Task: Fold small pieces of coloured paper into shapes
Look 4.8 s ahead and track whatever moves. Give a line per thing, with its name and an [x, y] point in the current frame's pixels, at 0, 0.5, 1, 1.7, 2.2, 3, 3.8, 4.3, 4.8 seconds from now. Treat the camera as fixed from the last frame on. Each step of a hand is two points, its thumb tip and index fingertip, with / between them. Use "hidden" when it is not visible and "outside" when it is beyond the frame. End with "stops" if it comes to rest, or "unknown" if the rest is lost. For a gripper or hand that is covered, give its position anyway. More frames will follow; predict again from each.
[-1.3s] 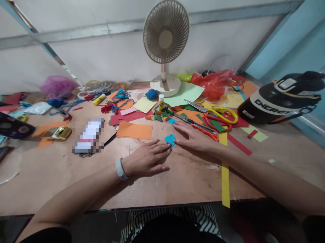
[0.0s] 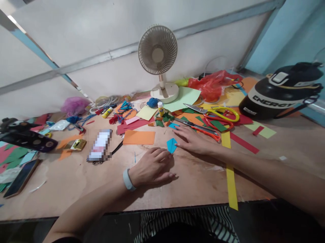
small blue folded paper: [172, 145] [171, 146] [168, 150] stops
left hand: [176, 177]/[172, 164] [163, 173]/[165, 165] [169, 157]/[166, 142] [162, 151]/[167, 148] [166, 157]/[168, 154] [165, 163]/[170, 157] stops
right hand: [175, 144]/[170, 131] [174, 141]/[172, 136] [169, 146]/[174, 147] [176, 154]/[171, 156] [169, 154]/[171, 154] [171, 151]/[173, 152] [173, 152]/[175, 151] stops

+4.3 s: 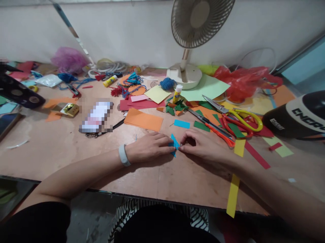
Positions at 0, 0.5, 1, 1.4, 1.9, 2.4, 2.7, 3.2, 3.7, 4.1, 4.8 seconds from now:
left hand: [171, 155]/[176, 149] [169, 156]/[178, 151] [167, 155]/[173, 151] [169, 149]/[173, 144] [169, 149]/[173, 147] [168, 149]/[173, 148] [169, 151]/[172, 147] [167, 150]/[171, 146] [164, 147]/[171, 146] [164, 149]/[171, 150] [160, 160]/[171, 153]
right hand: [181, 145]/[182, 145] [182, 145]/[182, 146] [183, 146]/[182, 147] [178, 160]/[179, 157] [180, 154]/[177, 154] [177, 156]/[172, 157] [175, 155]/[172, 156] [173, 150]/[173, 151] [173, 149]/[173, 149] stops

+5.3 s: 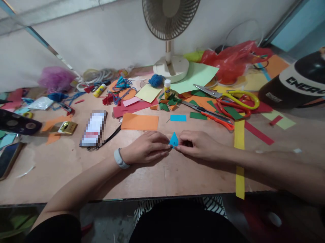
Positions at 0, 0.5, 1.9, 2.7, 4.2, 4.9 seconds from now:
small blue folded paper: [174, 140] [174, 140] [173, 142] [174, 153] [163, 153] [163, 130]
left hand: [167, 155]/[173, 149] [172, 146]/[172, 144] [161, 145]/[171, 141] [157, 133]/[163, 130] [161, 135]/[165, 130] [165, 138]/[169, 134]
right hand: [178, 146]/[184, 150] [178, 147]/[182, 150] [176, 146]/[183, 149] [173, 143]/[178, 145] [163, 156]/[172, 159] [164, 135]/[166, 142]

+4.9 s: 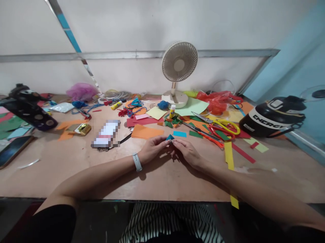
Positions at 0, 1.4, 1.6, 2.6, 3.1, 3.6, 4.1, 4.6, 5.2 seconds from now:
small blue folded paper: [170, 138] [175, 157] [174, 159] [173, 158] [174, 158] [174, 157] [174, 154] stops
left hand: [173, 142]/[174, 142] [172, 163]/[179, 160] [172, 183]/[179, 158] [170, 184]/[178, 150] [168, 182]/[176, 156] [168, 181]/[176, 157] [166, 179]/[176, 154] [166, 175]/[173, 152] [169, 175]/[172, 158]
right hand: [171, 141]/[171, 149] [182, 162]/[176, 164] [178, 161]/[174, 157] [178, 159]/[174, 156] [181, 160]/[177, 162] [179, 159]/[176, 162] [176, 157]/[176, 159] stops

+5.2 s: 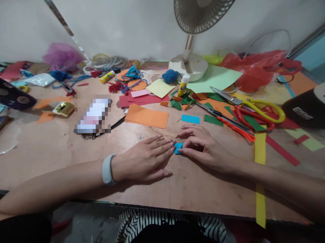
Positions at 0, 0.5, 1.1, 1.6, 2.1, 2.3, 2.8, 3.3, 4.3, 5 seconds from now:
right hand: [181, 150]/[184, 153] [180, 148]/[179, 147] [180, 149]/[185, 151] [180, 147]/[185, 150] [180, 147]/[184, 152] [180, 147]/[185, 152] [182, 147]/[184, 147] [181, 147]/[185, 151] stops

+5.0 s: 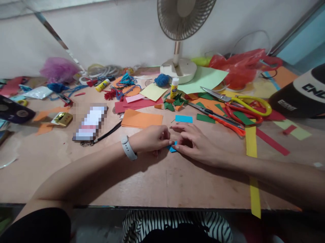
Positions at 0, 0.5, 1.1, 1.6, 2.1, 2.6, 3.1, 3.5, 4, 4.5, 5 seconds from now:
small blue folded paper: [173, 147] [174, 147] [173, 148] [174, 148] [174, 145] [176, 142] [183, 130] [182, 131] [170, 120] [166, 116] [166, 117]
orange-red handled scissors: [220, 120] [220, 120] [220, 120] [220, 120] [220, 120] [220, 120] [220, 120] [220, 120] [205, 112] [208, 111] [211, 110]
left hand: [175, 142]/[168, 141] [173, 142]/[168, 139] [173, 142]/[168, 139] [172, 141]/[168, 139] [175, 139]/[170, 140] [179, 145]/[173, 143] [187, 136]/[180, 135] [187, 140]/[182, 119] [174, 119]/[170, 118] [167, 113]/[166, 115] [164, 113]/[164, 114]
right hand: [174, 145]/[181, 149] [183, 177]/[173, 152] [181, 179]/[175, 151] [180, 181]/[173, 153] [181, 158]/[174, 145] [182, 146]/[181, 143] [187, 137]/[179, 135] [187, 136]/[183, 142] [202, 120]/[200, 115] [217, 117]/[219, 117] [206, 116]/[196, 105]

